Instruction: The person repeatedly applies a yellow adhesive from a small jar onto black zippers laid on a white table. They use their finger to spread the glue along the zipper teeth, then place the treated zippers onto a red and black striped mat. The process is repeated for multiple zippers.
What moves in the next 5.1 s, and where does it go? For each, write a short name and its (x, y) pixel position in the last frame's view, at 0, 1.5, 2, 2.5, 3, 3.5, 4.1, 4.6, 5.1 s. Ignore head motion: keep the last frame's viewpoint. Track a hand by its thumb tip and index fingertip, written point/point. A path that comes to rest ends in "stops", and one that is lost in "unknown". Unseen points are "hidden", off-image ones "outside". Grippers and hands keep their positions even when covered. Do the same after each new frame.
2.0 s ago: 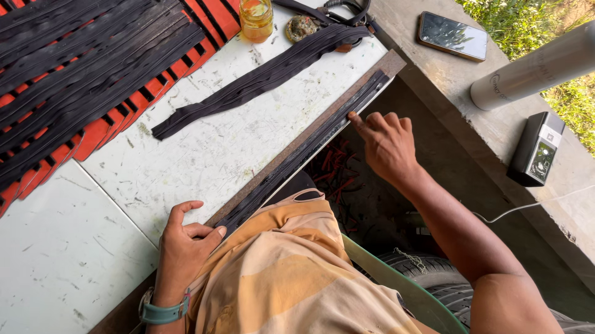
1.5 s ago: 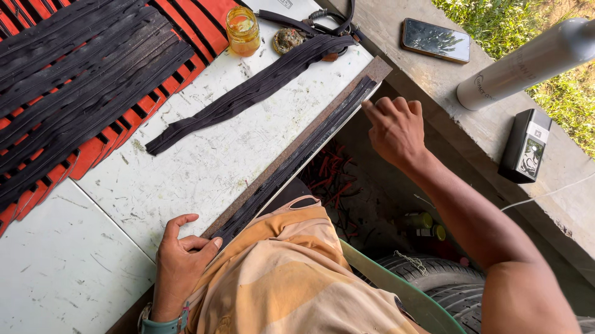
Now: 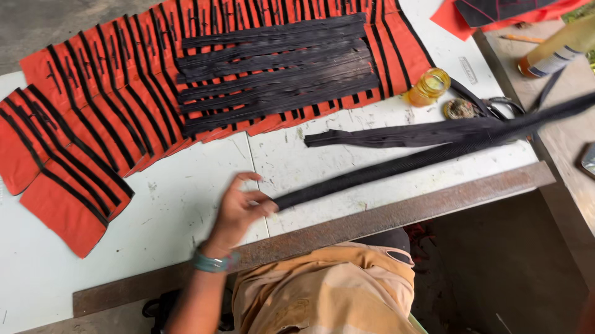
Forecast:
black zipper: (409, 134) (431, 106) (458, 158) (409, 199) (410, 197) (415, 204) (405, 210) (414, 197) (415, 194)
left hand: (271, 205)/(260, 180) (317, 143)/(304, 107) (383, 189)/(385, 183) (317, 228)/(314, 227) (319, 231)/(315, 228) (323, 226)/(324, 219) (330, 226)/(326, 219) (324, 217)/(319, 213) (326, 221)/(315, 220)
right hand: (530, 94)/(554, 59) (341, 115)/(348, 64) outside (510, 169)/(536, 149) (503, 168)/(546, 139) (473, 104)/(446, 78) (457, 99)/(422, 86) (562, 167)/(573, 125) (518, 197)/(532, 155)

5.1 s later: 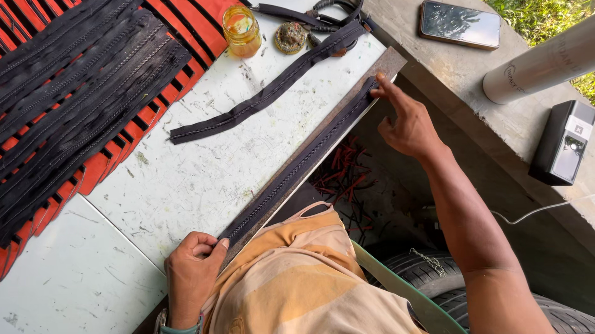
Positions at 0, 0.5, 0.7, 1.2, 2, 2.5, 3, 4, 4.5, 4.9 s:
black zipper: (302, 164) (304, 168) (301, 168) (303, 169) (296, 176) (299, 181) (298, 176) (299, 170) (296, 176) (293, 178)
left hand: (224, 243)/(215, 246) (227, 249)/(220, 246) (226, 248)/(221, 245) (227, 247)/(223, 248) (229, 252)/(226, 250) (228, 253)/(224, 253) (224, 254)/(214, 249) stops
right hand: (393, 121)/(385, 75) (385, 141)/(381, 93) (379, 152)/(375, 99) (358, 189)/(337, 147) (317, 121)/(310, 103) (268, 67)/(259, 49) (323, 160)/(297, 85) (298, 254)/(276, 205) (282, 256)/(265, 221) (275, 271)/(250, 241)

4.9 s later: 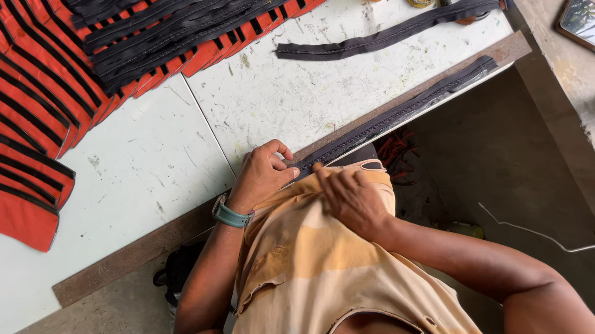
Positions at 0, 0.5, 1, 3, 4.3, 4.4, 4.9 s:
black zipper: (390, 118) (394, 117) (396, 117) (476, 56) (400, 130) stops
left hand: (296, 171)/(288, 159) (297, 169)/(288, 157) (298, 168)/(289, 158) (371, 133)/(376, 67) (310, 170)/(301, 146) (310, 171)/(301, 147) (307, 170)/(300, 154)
right hand: (332, 204)/(322, 167) (328, 202)/(310, 174) (353, 185)/(337, 156) outside outside (432, 3)/outside outside

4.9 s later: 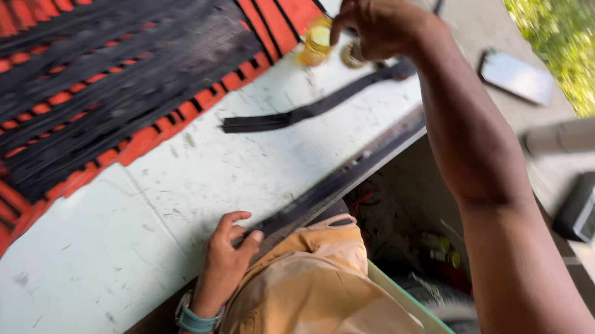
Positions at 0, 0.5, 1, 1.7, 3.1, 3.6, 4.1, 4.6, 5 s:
black zipper: (339, 181) (338, 170) (339, 165) (342, 173) (337, 182) (334, 184) (342, 174) stops
left hand: (257, 236)/(248, 218) (253, 236)/(240, 217) (249, 236)/(236, 219) (257, 245)/(242, 225) (254, 246)/(241, 231) (249, 244)/(235, 226) stops
right hand: (369, 51)/(330, 38) (432, 169)/(433, 112) (417, 172)/(418, 119) (389, 198)/(391, 145) (329, 68)/(320, 48) (396, 173)/(397, 94) (371, 222)/(365, 165) (347, 245)/(344, 182) (326, 252)/(326, 197)

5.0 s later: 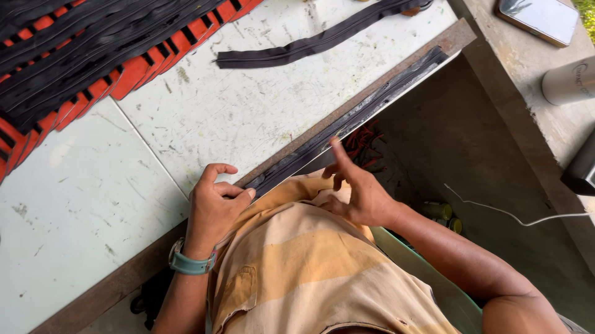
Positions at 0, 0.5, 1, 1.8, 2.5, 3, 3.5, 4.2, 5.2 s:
black zipper: (346, 122) (347, 125) (345, 123) (341, 127) (339, 128) (346, 133) (335, 134) stops
right hand: (329, 202)/(331, 143) (352, 164)/(341, 133) (328, 198)/(330, 142) (298, 209)/(277, 181) (347, 165)/(342, 133) outside (315, 65)/(299, 3) (313, 230)/(293, 174) (340, 186)/(311, 159)

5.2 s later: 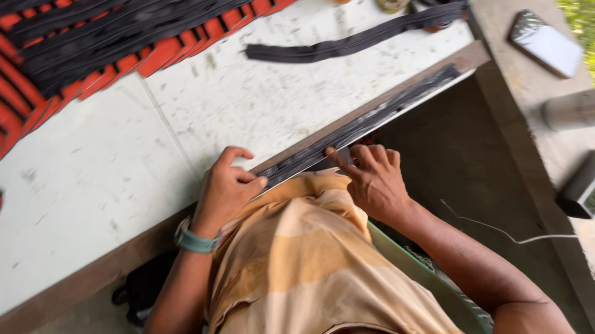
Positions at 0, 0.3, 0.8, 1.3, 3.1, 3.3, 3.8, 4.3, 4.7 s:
black zipper: (358, 126) (358, 123) (356, 124) (362, 121) outside outside outside hidden hidden
black zipper: (355, 43) (355, 43) (355, 43) (355, 43) (355, 43) (355, 43) (355, 43) outside (415, 47)
left hand: (264, 179)/(250, 158) (262, 178)/(249, 156) (262, 176)/(249, 155) (265, 174)/(252, 152) (34, 60)/outside (3, 27)/outside outside (319, 80)/(299, 27) (357, 86)/(356, 92)
right hand: (354, 180)/(329, 151) (411, 142)/(393, 112) (394, 150)/(379, 133) (489, 81)/(504, 31) outside outside (285, 3)/outside (317, 30)/outside outside

